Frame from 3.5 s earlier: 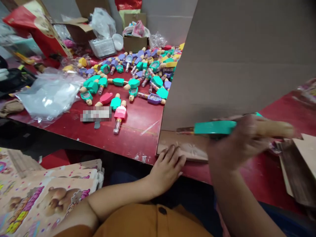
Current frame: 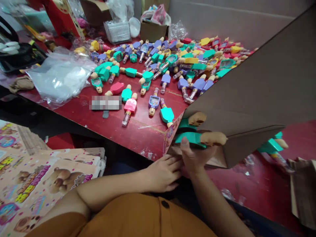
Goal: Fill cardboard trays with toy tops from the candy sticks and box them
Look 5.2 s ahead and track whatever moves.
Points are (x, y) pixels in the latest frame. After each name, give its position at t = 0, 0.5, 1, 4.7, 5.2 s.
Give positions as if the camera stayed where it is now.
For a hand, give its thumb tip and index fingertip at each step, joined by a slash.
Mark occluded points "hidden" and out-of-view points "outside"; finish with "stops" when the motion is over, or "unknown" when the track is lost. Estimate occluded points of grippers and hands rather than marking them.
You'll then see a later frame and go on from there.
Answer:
green shovel candy toy: (192, 139) (132, 118) stops
green shovel candy toy: (167, 115) (168, 117) (148, 146) hidden hidden
left hand: (179, 185)/(181, 173) (165, 118)/(171, 118) (152, 153)/(155, 112) unknown
right hand: (175, 136)/(192, 136) (200, 145)/(206, 145) (215, 207)/(230, 195) unknown

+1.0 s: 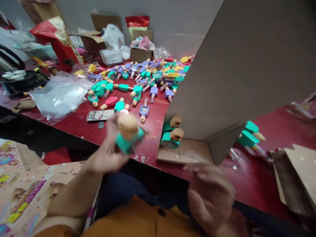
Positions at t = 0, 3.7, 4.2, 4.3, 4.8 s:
cardboard display tray with tall back: (237, 89) hidden hidden hidden (115, 35)

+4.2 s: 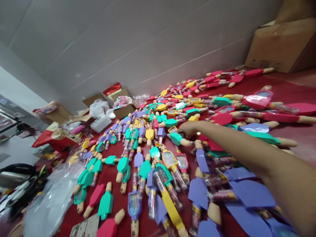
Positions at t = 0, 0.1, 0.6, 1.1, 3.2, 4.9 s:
cardboard display tray with tall back: hidden hidden (63, 156) outside stops
right hand: (186, 137)/(183, 138) (184, 147)/(177, 148) unknown

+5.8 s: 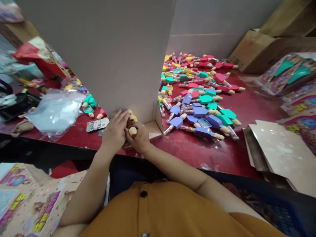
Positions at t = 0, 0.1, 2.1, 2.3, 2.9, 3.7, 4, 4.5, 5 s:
cardboard display tray with tall back: (121, 69) (121, 69) hidden hidden hidden (92, 92) stops
yellow shovel candy toy: (132, 129) (135, 125) hidden (112, 135) stops
green shovel candy toy: hidden hidden hidden hidden (184, 115) (128, 130) (130, 122) (120, 120) (117, 119)
green shovel candy toy: hidden hidden (161, 115) (161, 115) (161, 115) (161, 115) (161, 115) (161, 115) (174, 104)
right hand: (125, 126)/(131, 126) (127, 124)/(132, 122) (138, 86)/(140, 85) (148, 93)/(147, 91) (185, 98)/(193, 87) (128, 125)/(131, 123) (123, 122)/(125, 119) (125, 118)/(126, 115) (162, 103)/(165, 99)

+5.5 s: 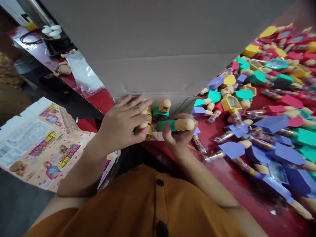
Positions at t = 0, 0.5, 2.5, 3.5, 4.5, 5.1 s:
green shovel candy toy: (169, 126) (170, 118) (162, 118) stops
purple shovel candy toy: (196, 132) (196, 132) (205, 141) (159, 134) stops
red shovel candy toy: hidden hidden hidden hidden (240, 125) (180, 158)
right hand: (165, 124)/(175, 121) (161, 116)/(173, 110) (231, 134)/(234, 139) unknown

